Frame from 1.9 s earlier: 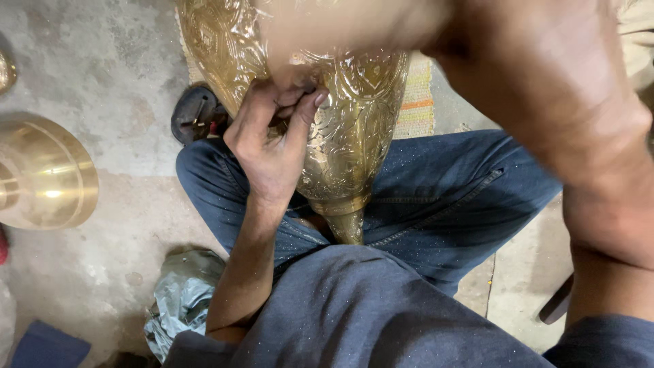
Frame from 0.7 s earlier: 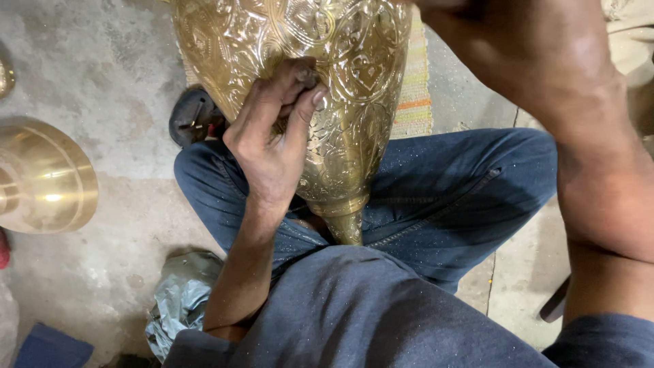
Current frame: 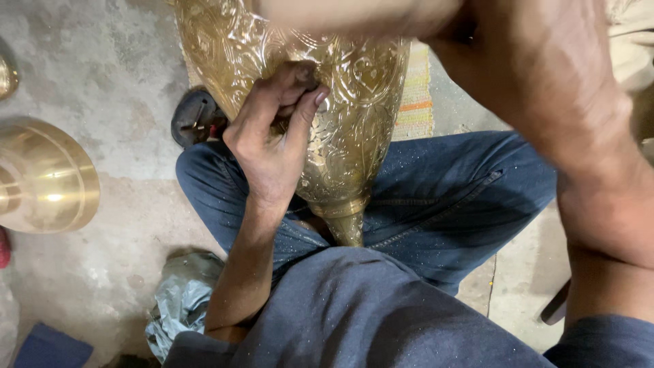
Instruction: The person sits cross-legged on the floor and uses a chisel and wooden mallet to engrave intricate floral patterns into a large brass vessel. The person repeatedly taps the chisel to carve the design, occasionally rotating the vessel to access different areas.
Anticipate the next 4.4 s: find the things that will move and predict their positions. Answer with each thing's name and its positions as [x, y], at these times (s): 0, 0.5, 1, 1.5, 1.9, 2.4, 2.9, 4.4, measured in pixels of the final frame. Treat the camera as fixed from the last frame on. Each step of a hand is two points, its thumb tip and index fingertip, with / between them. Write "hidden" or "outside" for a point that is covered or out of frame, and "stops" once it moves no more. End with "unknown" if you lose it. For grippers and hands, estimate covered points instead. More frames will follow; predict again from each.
wooden mallet stick: [378, 14] [371, 36] [377, 44] [377, 37] [446, 14] [378, 49] [377, 40] [378, 41]
right hand: [460, 46]/[482, 24] [453, 53]/[471, 26] [452, 48]/[465, 22] [459, 51]/[467, 28] [458, 42]/[460, 19] [459, 51]/[459, 18] [464, 43]/[470, 24] [459, 33]/[469, 26]

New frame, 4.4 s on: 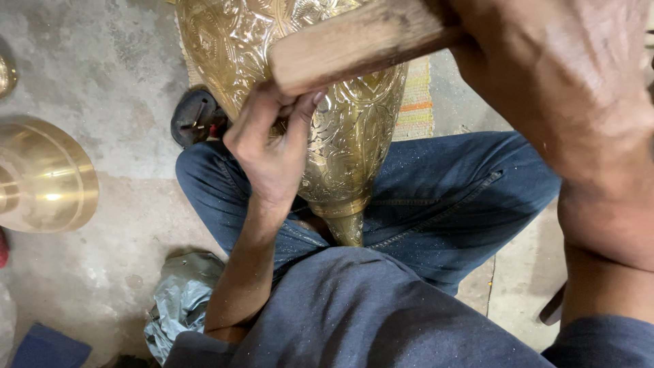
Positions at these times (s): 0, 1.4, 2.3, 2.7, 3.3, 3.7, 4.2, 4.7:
wooden mallet stick: [380, 39] [380, 28] [417, 52] [437, 44] [475, 28] [448, 33] [431, 37] [467, 46]
small metal chisel: hidden hidden [351, 91] [355, 87] [356, 88] [357, 87] [347, 75] [357, 87]
left hand: [314, 91]/[299, 77] [310, 94]/[293, 82] [349, 114]/[354, 84] [349, 109]/[354, 80] [349, 114]/[355, 78] [351, 112]/[351, 78] [347, 98]/[345, 73] [349, 112]/[353, 76]
right hand: [462, 32]/[471, 24] [478, 43]/[468, 4] [442, 66]/[449, 51] unknown

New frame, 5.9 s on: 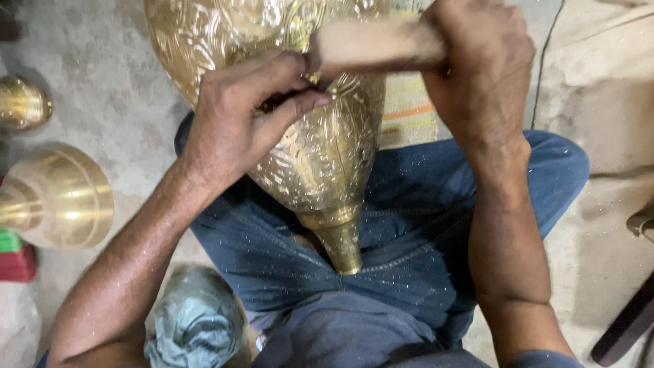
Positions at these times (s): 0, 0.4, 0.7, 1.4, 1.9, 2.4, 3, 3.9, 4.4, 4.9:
wooden mallet stick: [399, 46] [391, 52] [395, 35] [440, 32] [395, 55] [401, 31] [413, 23] [408, 33] [395, 46] [412, 25]
right hand: [416, 39]/[433, 29] [409, 51]/[421, 28] [417, 38]/[433, 10] [412, 38]/[435, 38] [421, 54]/[432, 40] [413, 39]/[438, 47] [414, 45]/[424, 20] [401, 44]/[421, 36] [419, 46]/[427, 29] [425, 40]/[438, 18]

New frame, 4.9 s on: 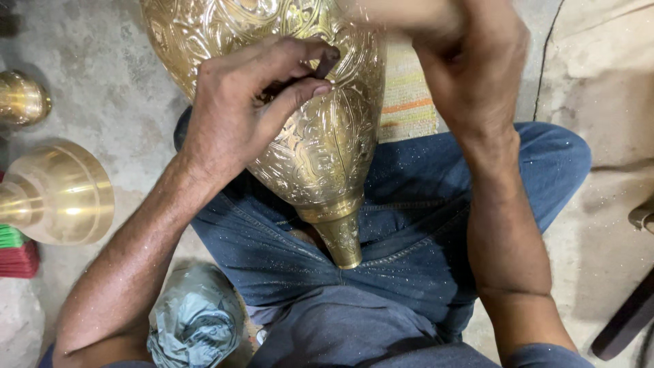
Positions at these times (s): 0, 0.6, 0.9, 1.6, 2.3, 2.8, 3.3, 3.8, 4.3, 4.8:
wooden mallet stick: [414, 14] [396, 33] [449, 25] [459, 22] [391, 34] [421, 17] [439, 20] [427, 21] [455, 24] [406, 20]
left hand: [320, 92]/[315, 62] [320, 85]/[319, 51] [319, 90]/[311, 59] [323, 88]/[318, 53] stops
right hand: [427, 30]/[440, 6] [424, 23]/[438, 8] [415, 34]/[423, 14] [422, 25]/[438, 6] [427, 39]/[428, 18] [420, 21]/outside [425, 33]/[436, 16] [429, 26]/[441, 3] outside/[436, 23] [430, 4]/[431, 11]

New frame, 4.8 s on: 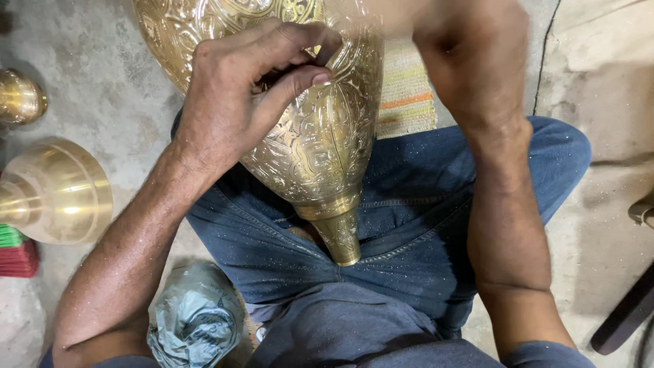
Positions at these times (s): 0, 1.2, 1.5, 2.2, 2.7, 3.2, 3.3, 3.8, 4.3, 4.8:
large engraved brass vessel: [288, 88] [288, 88] [288, 88] [288, 88] [288, 88] [288, 88] [288, 88] [288, 88] [288, 88] [274, 75]
wooden mallet stick: [404, 14] [392, 24] [463, 16] [450, 20] [387, 18] [390, 27] [422, 12] [402, 23] [406, 17] outside
small metal chisel: [326, 51] [316, 54] [321, 44] [325, 48] [324, 47] [318, 59] [312, 36] [323, 48] [327, 49] [186, 124]
left hand: [318, 82]/[317, 46] [316, 67]/[309, 34] [316, 75]/[311, 40] [322, 79]/[318, 39] [321, 73]/[316, 37] [320, 70]/[316, 34] [318, 67]/[311, 26] [325, 60]/[320, 28] [340, 50]/[333, 3] [155, 65]/[169, 61]
right hand: outside/[429, 5] [418, 30]/[429, 7] outside [410, 26]/outside [422, 28]/outside [420, 27]/[429, 7] [428, 14]/outside [437, 11]/outside [430, 10]/outside outside

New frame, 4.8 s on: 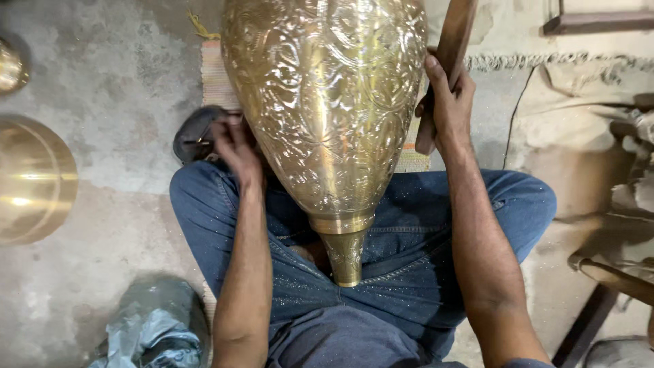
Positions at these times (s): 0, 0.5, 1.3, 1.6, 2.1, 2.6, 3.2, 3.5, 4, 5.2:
wooden mallet stick: [447, 66] [446, 75] [435, 79] [442, 71] [444, 78] [454, 97] [442, 106] [440, 109] [443, 110] [449, 112]
small metal chisel: [223, 125] [231, 114] [225, 118] [213, 113] [222, 125] hidden hidden hidden hidden hidden
left hand: [215, 65]/[223, 65] [235, 76]/[236, 62] [225, 87]/[233, 85] [211, 89]/[212, 82] [234, 124]/[234, 115] [307, 176]/[307, 164] outside outside outside outside
right hand: [423, 39]/[423, 34] [426, 29]/[407, 47] [422, 49]/[408, 49] [419, 49]/[424, 37] [414, 75]/[428, 50] [414, 101]/[430, 87] [410, 99]/[424, 88] [411, 106]/[427, 91] [411, 112]/[424, 97] [415, 110]/[428, 99]

